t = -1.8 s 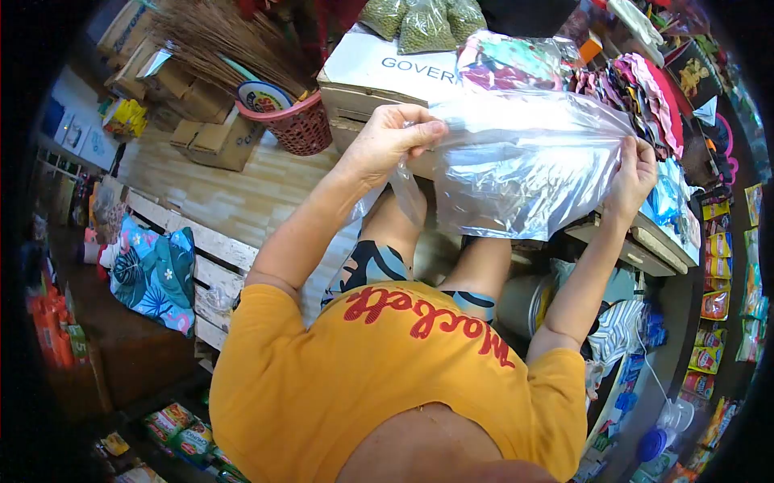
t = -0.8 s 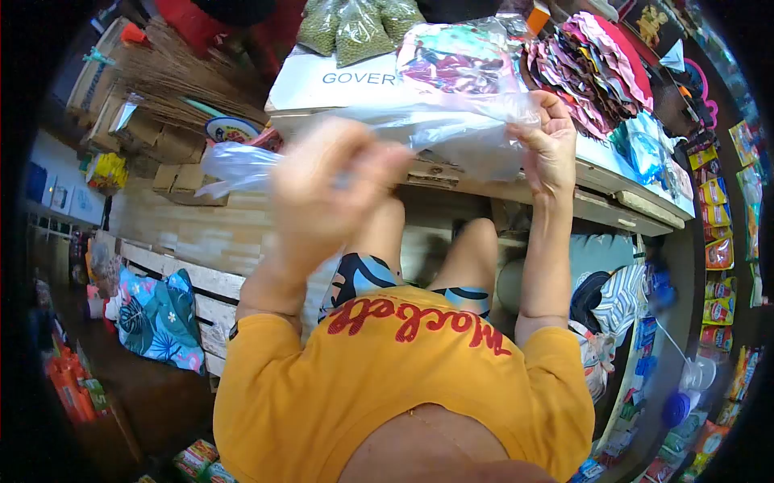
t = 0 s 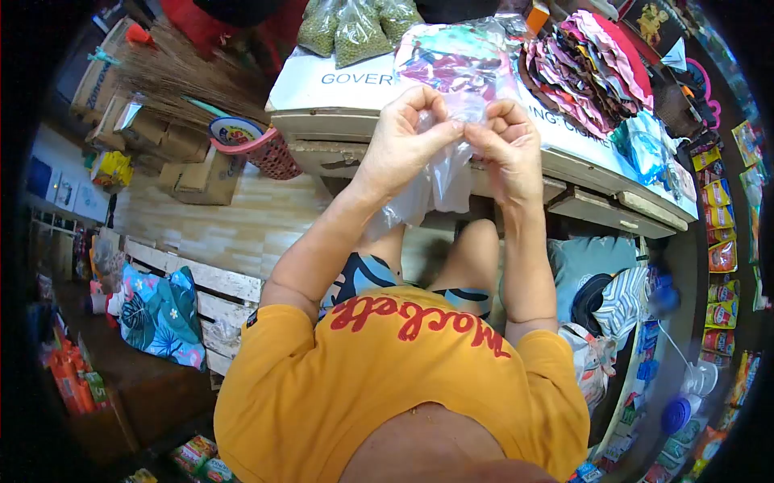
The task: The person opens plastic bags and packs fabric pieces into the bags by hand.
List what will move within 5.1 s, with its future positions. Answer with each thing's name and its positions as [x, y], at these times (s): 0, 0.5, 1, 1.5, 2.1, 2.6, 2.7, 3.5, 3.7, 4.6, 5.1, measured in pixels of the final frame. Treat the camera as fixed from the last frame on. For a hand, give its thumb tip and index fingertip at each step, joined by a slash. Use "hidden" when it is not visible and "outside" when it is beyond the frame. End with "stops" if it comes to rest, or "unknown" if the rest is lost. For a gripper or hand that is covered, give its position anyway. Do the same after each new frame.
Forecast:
clear plastic bag: [450, 151] [467, 100] [450, 124] [449, 142] [441, 152] [411, 179] [404, 179] [413, 189] [411, 190] [404, 200] [382, 214]
clear plastic bag: [397, 208] [382, 170] [382, 165] [387, 198] [355, 209] [329, 228] [323, 233] [349, 226] [349, 234] [333, 238] [303, 233]
round red fabric piece with pale ruffle and patterned back: [619, 54] [619, 54] [620, 40] [610, 31] [635, 30] [552, 32] [532, 17] [455, 72] [455, 72] [455, 72] hidden
round mint and maroon fabric piece with orange back: hidden hidden hidden hidden [606, 44] [603, 41] [603, 40] [598, 35] [595, 33] [642, 41] [468, 78]
left hand: [459, 123]/[445, 123] [368, 89]/[411, 47] [370, 100]/[416, 64] [382, 118]/[426, 86] [377, 126]/[421, 95] [368, 153]/[411, 124] [353, 154]/[396, 124] [360, 165]/[400, 139] [355, 168]/[395, 143] [354, 176]/[393, 151] [340, 187]/[377, 160]
right hand: [470, 127]/[489, 112] [527, 109]/[529, 102] [647, 41]/[641, 44] [624, 59]/[623, 47] [661, 42]/[656, 29] outside outside [605, 44]/[610, 43] [605, 50]/[608, 44] [675, 20]/[675, 20] [479, 15]/[479, 16]

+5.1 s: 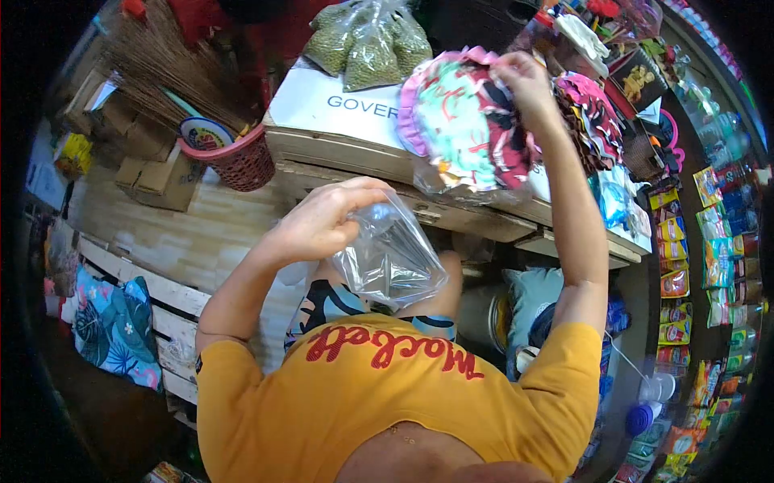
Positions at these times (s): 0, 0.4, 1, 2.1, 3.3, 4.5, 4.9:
clear plastic bag: [387, 254] [369, 245] [374, 252] [396, 274] [493, 121] stops
clear plastic bag: [302, 268] [291, 279] [312, 276] [323, 279] [378, 159] [373, 181] [423, 184]
round mint and maroon fabric piece with orange back: [466, 121] [462, 126] [506, 126] [400, 250] [477, 89] [482, 105] [482, 105]
left hand: [344, 223]/[384, 199] [331, 222]/[370, 198] [345, 220]/[379, 192] [446, 336]/[470, 316] [459, 55]/[457, 54] [462, 78]/[463, 43] [462, 129]/[457, 120]
right hand: [494, 65]/[493, 66] [463, 112]/[470, 82] [546, 120]/[559, 89] [407, 237]/[410, 204] [519, 113]/[514, 93] [433, 149]/[430, 142] [502, 158]/[486, 141]

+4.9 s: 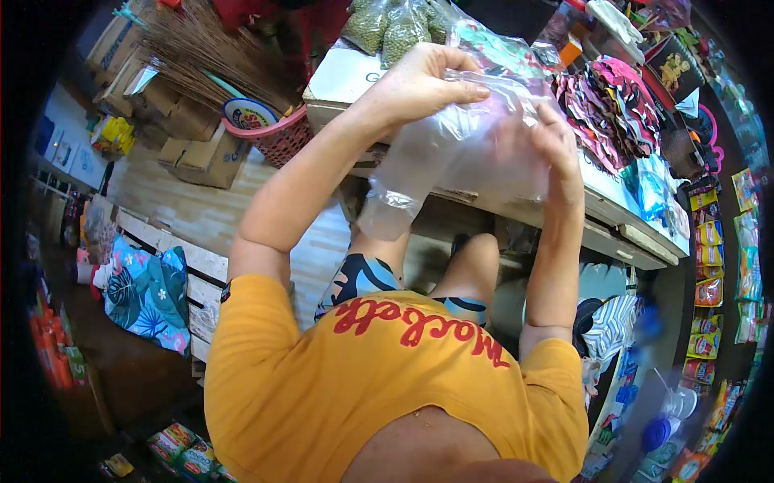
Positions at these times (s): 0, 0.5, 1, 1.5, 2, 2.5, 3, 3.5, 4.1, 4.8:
clear plastic bag: [453, 151] [433, 147] [424, 147] [429, 148] [428, 147] [402, 206] [412, 214] [432, 223] [465, 206] [462, 186]
left hand: [491, 99]/[487, 91] [469, 85]/[464, 82] [462, 97]/[455, 93] [435, 112]/[435, 84] [425, 92]/[428, 57] [496, 155]/[485, 155] [469, 171]/[479, 163] [475, 188]/[476, 173] [481, 163]/[474, 154] [478, 161]/[462, 146]
right hand: [531, 126]/[515, 112] [528, 152]/[517, 144] [512, 156]/[504, 154] [532, 159]/[523, 168] [532, 154]/[528, 158] [486, 179]/[502, 178] [470, 202]/[487, 200] [526, 211]/[545, 190] [525, 165]/[543, 167] [516, 171]/[523, 180]

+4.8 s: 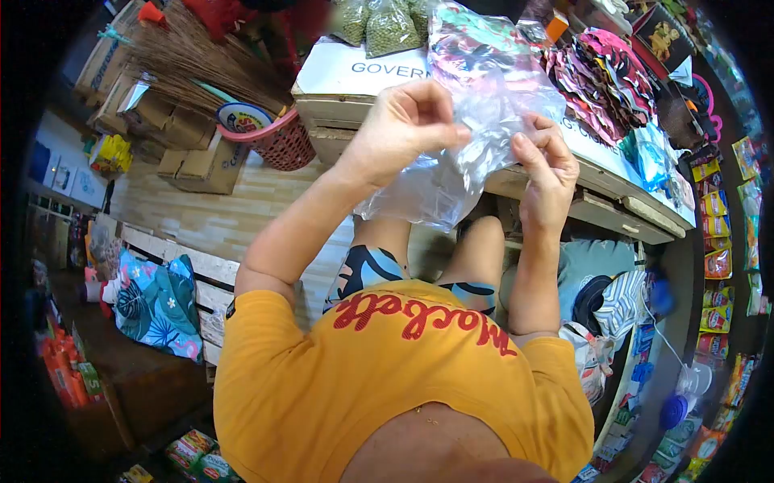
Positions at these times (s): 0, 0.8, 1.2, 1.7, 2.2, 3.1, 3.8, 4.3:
clear plastic bag: [453, 163] [458, 145] [445, 174] [472, 180] [438, 168] [433, 170] [428, 173] [425, 182]
round orange fabric piece with blue flowers and pink back: [614, 54] [617, 53] [655, 53] [570, 75] [491, 86] [484, 88] [485, 90] [480, 104]
round pink and maroon fabric piece with orange back: hidden hidden [616, 61] [612, 56] [609, 52] [609, 50] [655, 69] [508, 46]
left hand: [467, 136]/[448, 123] [387, 122]/[432, 87] [424, 126]/[454, 128] [500, 73]/[521, 80] [473, 85]/[478, 68] [473, 89]/[478, 69] [470, 93]/[475, 74] [444, 81]/[463, 85]
right hand: [507, 145]/[516, 153] [631, 76]/[639, 69] [682, 62]/[675, 57] [618, 34]/[605, 30] [628, 70]/[630, 67] [619, 61]/[623, 54] [697, 94]/[692, 83] [546, 69]/[543, 63]

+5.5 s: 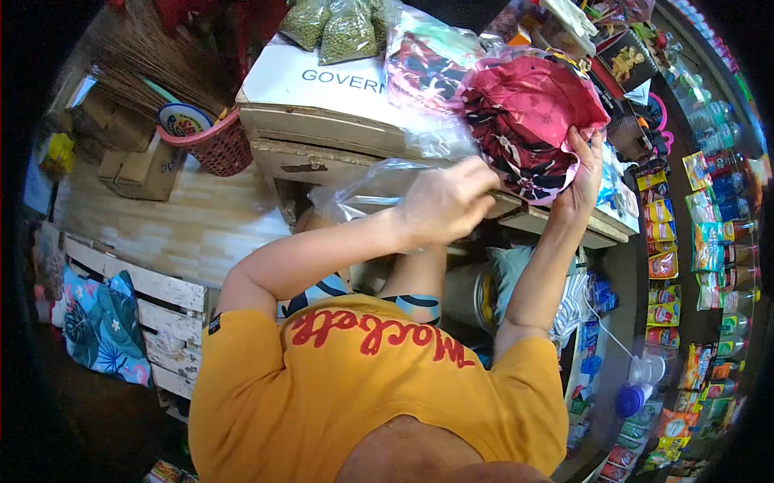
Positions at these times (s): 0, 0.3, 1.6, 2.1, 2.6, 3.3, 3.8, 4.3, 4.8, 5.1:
clear plastic bag: [369, 193] [395, 219] [430, 182] [426, 155] [440, 152] [402, 168] [385, 130] [459, 81] [514, 84] [544, 76]
round orange fabric piece with blue flowers and pink back: [532, 127] [527, 123] [451, 252] [453, 235] [454, 217] hidden hidden hidden hidden hidden
round pink and maroon fabric piece with orange back: [532, 121] [527, 120] [451, 243] [592, 154] [454, 211] [458, 265] [465, 224] [434, 141] [498, 127] [517, 109]
left hand: [489, 201]/[494, 184] [489, 150]/[459, 93] [376, 151]/[400, 139] [384, 153]/[429, 134] [414, 169]/[462, 125] [460, 241]/[493, 212] [462, 163]/[494, 129] [476, 151]/[505, 123] [456, 165]/[498, 134] [465, 173]/[507, 142]
right hand: [572, 130]/[586, 114] [571, 130]/[577, 107] [484, 219]/[478, 204] [632, 204]/[650, 185] [474, 205]/[486, 173] [484, 199]/[468, 174] [499, 173]/[484, 141] [454, 183]/[469, 145] [530, 154]/[528, 131] [559, 145]/[547, 118]

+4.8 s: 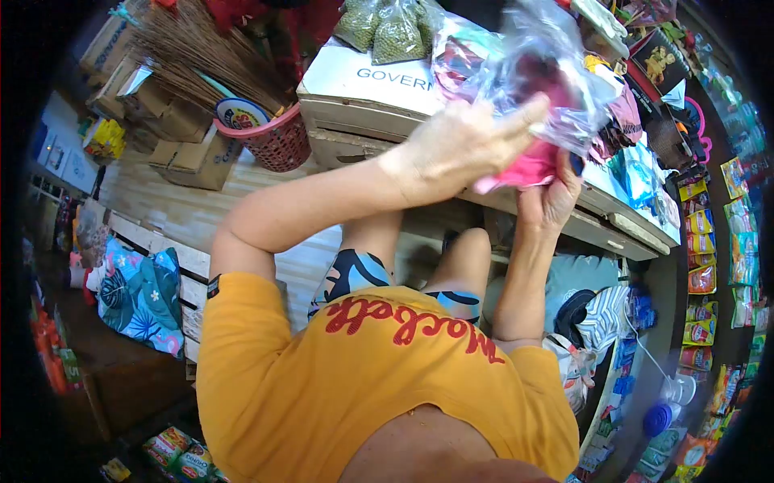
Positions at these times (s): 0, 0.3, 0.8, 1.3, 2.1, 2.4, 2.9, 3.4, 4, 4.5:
clear plastic bag: [544, 78] [570, 69] [540, 70] [522, 76] [508, 71] [498, 75] [510, 84] [516, 95] [554, 108] [555, 106]
round pink and maroon fabric piece with orange back: [535, 121] [551, 104] [538, 87] [516, 79] [508, 62] [500, 66] [507, 77] [516, 82] [556, 99] [558, 99]
left hand: [494, 150]/[530, 121] [502, 158]/[539, 129] [499, 150]/[534, 127] [525, 183]/[557, 164] [542, 25]/outside [516, 89]/[532, 62] [500, 63]/[482, 28] [514, 111]/[500, 72] [535, 97]/[518, 44] [522, 120]/[549, 102]
right hand: [564, 146]/[563, 125] [592, 138]/[580, 113] [566, 128]/[552, 102] [580, 106]/[559, 79] [520, 64]/[517, 52] [539, 110]/[539, 94] [523, 66]/[525, 59] [518, 72]/[526, 59] [564, 76]/[567, 70] [629, 179]/[630, 176]

